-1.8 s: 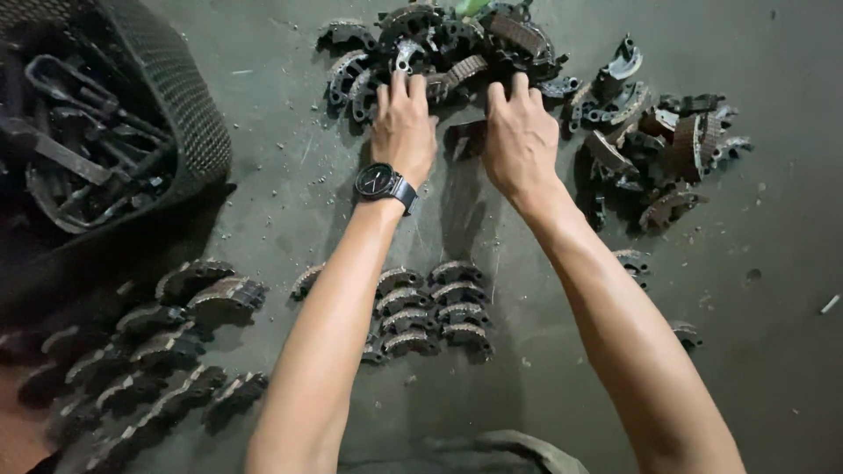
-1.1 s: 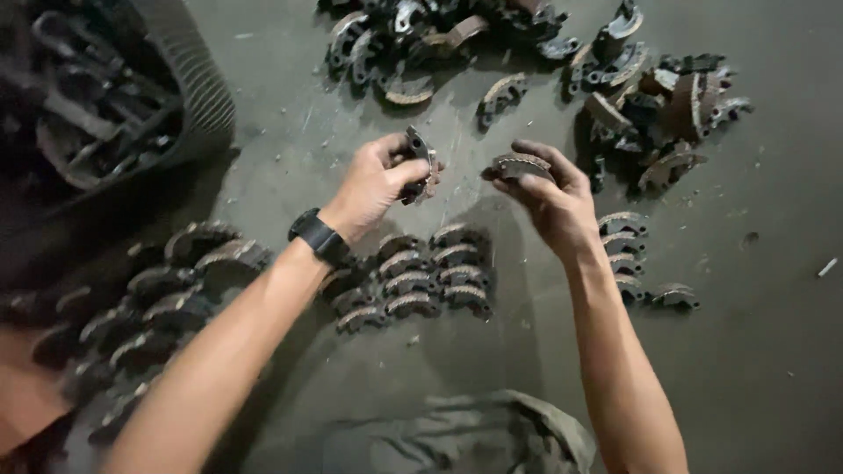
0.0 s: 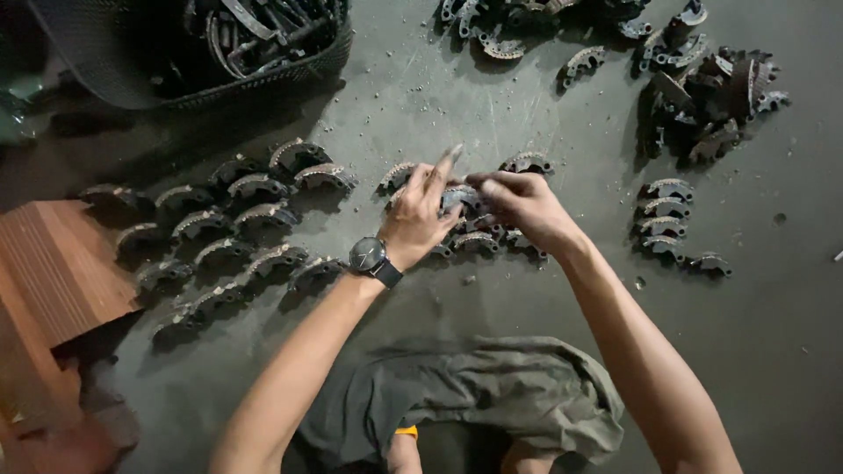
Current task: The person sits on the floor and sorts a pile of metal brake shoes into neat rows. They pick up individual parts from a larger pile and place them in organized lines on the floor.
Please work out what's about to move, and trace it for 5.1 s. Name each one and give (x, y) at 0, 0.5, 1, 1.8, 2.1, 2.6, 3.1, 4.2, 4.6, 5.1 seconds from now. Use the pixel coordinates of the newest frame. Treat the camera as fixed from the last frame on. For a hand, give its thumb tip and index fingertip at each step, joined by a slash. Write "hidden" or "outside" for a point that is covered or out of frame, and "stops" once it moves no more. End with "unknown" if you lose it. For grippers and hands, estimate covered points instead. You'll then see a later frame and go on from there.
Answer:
curved metal brake shoe: (464, 198) (456, 156) (470, 164) stops
silver-sided brake shoe: (581, 63) (581, 63) (581, 63) (632, 92) (703, 56) (698, 44) stops
dark curved brake shoe: hidden hidden hidden hidden hidden (640, 10) (627, 80) (531, 144) stops
curved metal brake shoe: hidden hidden hidden hidden hidden hidden hidden outside (601, 55) (467, 118)
left hand: (460, 206)/(454, 145) (412, 189)/(407, 148) (436, 145)/(441, 129) (477, 130)/(470, 66) (477, 131)/(449, 61) (465, 129)/(441, 73) (450, 98)/(439, 79) (455, 103)/(448, 77) (463, 121)/(453, 80) (401, 129)/(407, 101)
right hand: (488, 183)/(471, 181) (474, 153)/(471, 141) (525, 139)/(520, 126) (641, 92)/(623, 90) (687, 66)/(697, 72) (632, 27)/outside (616, 92)/(615, 74) (601, 14)/outside (592, 87)/(607, 46) (496, 118)/(484, 108)

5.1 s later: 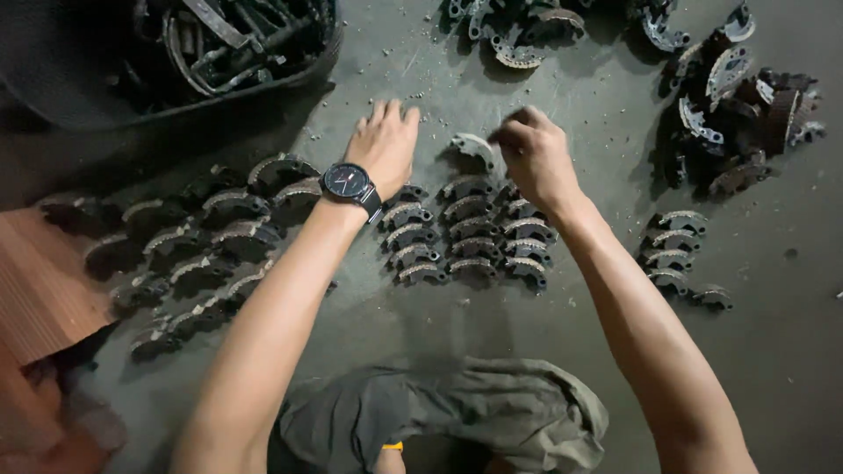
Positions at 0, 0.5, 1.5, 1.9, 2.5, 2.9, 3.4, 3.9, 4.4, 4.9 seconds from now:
curved metal brake shoe: (474, 149) (460, 169) (468, 167) stops
tan-lined brake shoe: (519, 58) (519, 58) (461, 128) (401, 180) (399, 167) stops
grey metal brake shoe: hidden hidden (484, 24) (484, 24) (488, 18) (492, 70) (509, 105) (703, 128) hidden hidden
silver-sided brake shoe: (665, 37) (665, 37) (665, 37) (665, 37) (665, 37) (665, 37) (665, 37) (665, 37) (665, 37) (657, 17)
left hand: (402, 146)/(410, 116) (388, 139)/(385, 102) (389, 131)/(385, 106) (391, 136)/(390, 107) (381, 137)/(384, 103) (377, 135)/(381, 99) (375, 133)/(381, 94) (426, 121)/(406, 110) (494, 118)/(488, 76) (504, 128)/(470, 56)
right hand: (506, 143)/(494, 132) (481, 164)/(464, 144) (478, 130)/(484, 121) (427, 177)/(412, 161) (479, 43)/(507, 36) (517, 67)/(513, 63) (529, 111)/(535, 68) (688, 130)/(705, 126) (739, 91)/(805, 80) (662, 42)/(664, 24)

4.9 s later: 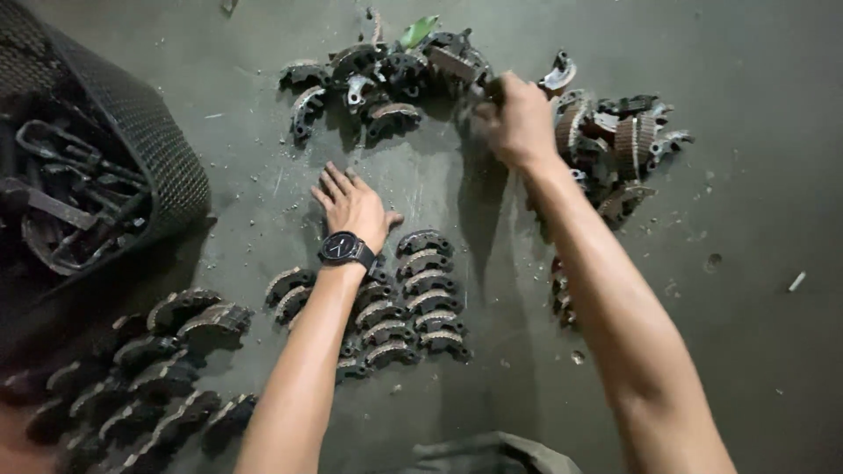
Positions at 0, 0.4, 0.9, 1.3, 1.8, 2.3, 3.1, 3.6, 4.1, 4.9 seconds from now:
silver-sided brake shoe: (485, 92) (506, 140) (443, 204) (435, 226) stops
brown-lined brake shoe: (393, 116) (393, 116) (393, 116) (393, 116) (421, 174) (413, 215) (370, 245) stops
curved metal brake shoe: hidden hidden hidden hidden hidden hidden hidden (374, 133) (406, 124) (668, 200)
left hand: (398, 217)/(343, 169) (399, 218)/(343, 171) (376, 192)/(350, 178) (323, 229)/(285, 181) (302, 230)/(278, 197) (304, 224)/(286, 200) (306, 223)/(287, 204) (306, 220)/(290, 201) (306, 220)/(288, 202) (326, 247)/(286, 200)
right hand: (503, 107)/(500, 92) (529, 128)/(515, 137) (444, 216)/(447, 190) (415, 152)/(408, 128) (403, 195)/(401, 153) (403, 233)/(396, 205) (358, 133)/(373, 98) (405, 135)/(410, 111) (406, 127)/(422, 110) (657, 199)/(685, 198)

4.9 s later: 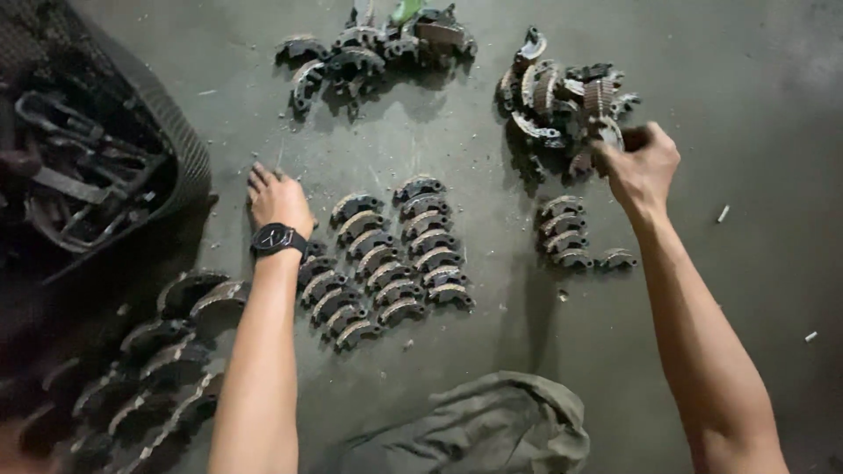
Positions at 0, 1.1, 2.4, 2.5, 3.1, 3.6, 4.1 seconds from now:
curved metal brake shoe: hidden (434, 48) (409, 156) (405, 161) (268, 245) (263, 242) (258, 240)
curved metal brake shoe: hidden hidden hidden hidden hidden (352, 98) (406, 131)
left hand: (310, 216)/(270, 170) (296, 209)/(262, 165) (281, 196)/(266, 182) (286, 201)/(275, 188) (265, 276)/(254, 261) (262, 202)/(244, 178) (307, 243)/(281, 211)
right hand: (599, 139)/(619, 138) (449, 64)/(446, 56) (424, 145)/(425, 138) (426, 149)/(421, 139) (296, 213)/(286, 209) (348, 108)/(358, 108) (431, 120)/(434, 130)

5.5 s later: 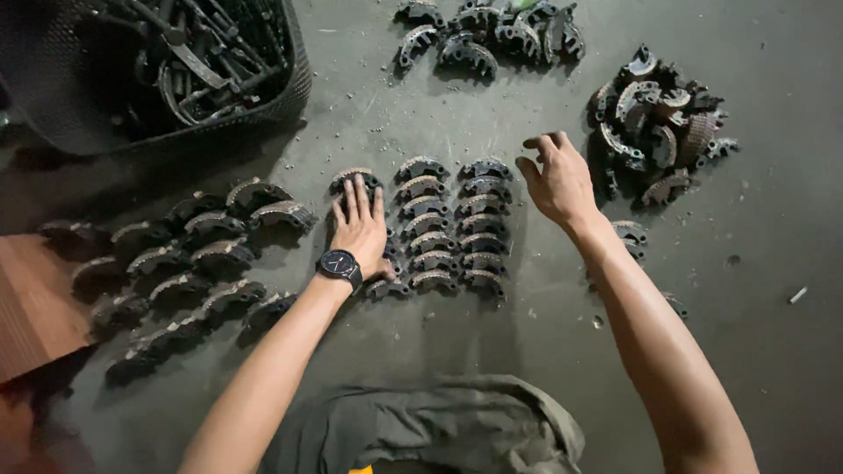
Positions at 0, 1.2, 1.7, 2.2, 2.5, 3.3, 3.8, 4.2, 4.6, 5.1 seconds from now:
dark curved brake shoe: (468, 55) (478, 138) (414, 133) (350, 163) stops
grey metal brake shoe: (415, 43) (415, 43) (415, 43) (415, 43) (407, 37) (441, 108) (414, 151) stops
dark curved brake shoe: hidden (461, 49) (461, 49) (461, 49) (461, 49) (461, 49) (461, 49) (462, 58) (476, 75) (488, 134)
left hand: (392, 275)/(373, 186) (389, 274)/(373, 189) (395, 278)/(375, 190) (391, 259)/(369, 185) (379, 237)/(369, 189) (393, 277)/(370, 193) stops
right hand: (519, 162)/(527, 145) (473, 150)/(478, 123) (411, 147)/(415, 125) (415, 81)/(411, 55) (417, 65)/(399, 42) (459, 116)/(459, 82) (446, 119)/(431, 111) (449, 101)/(448, 72) (473, 87)/(488, 51) (536, 113)/(535, 103)

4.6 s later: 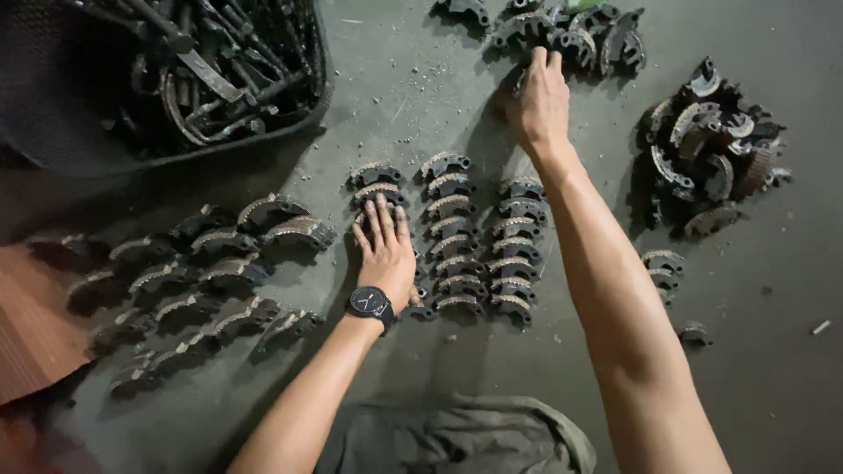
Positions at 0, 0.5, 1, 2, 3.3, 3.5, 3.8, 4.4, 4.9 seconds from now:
dark curved brake shoe: (522, 82) (527, 151) (515, 172) stops
curved metal brake shoe: hidden (522, 31) (522, 31) (527, 144) (369, 154) stops
dark curved brake shoe: (461, 8) (461, 8) (461, 8) (461, 8) (458, 32) (444, 146) stops
curved metal brake shoe: hidden hidden hidden (527, 26) (527, 26) (527, 26) (521, 26) (657, 81) (734, 117)
left hand: (416, 298)/(395, 208) (413, 298)/(395, 209) (414, 299)/(395, 208) (410, 295)/(393, 208) (400, 260)/(394, 209) (406, 273)/(396, 209) (415, 298)/(394, 210) stops
right hand: (517, 97)/(540, 59) (587, 136)/(587, 125) (540, 151)/(536, 135) (529, 161)/(541, 122) (455, 58)/(462, 40) (470, 126)/(457, 116) (535, 47)/(544, 6) (652, 75)/(680, 71) (733, 122)/(732, 95)

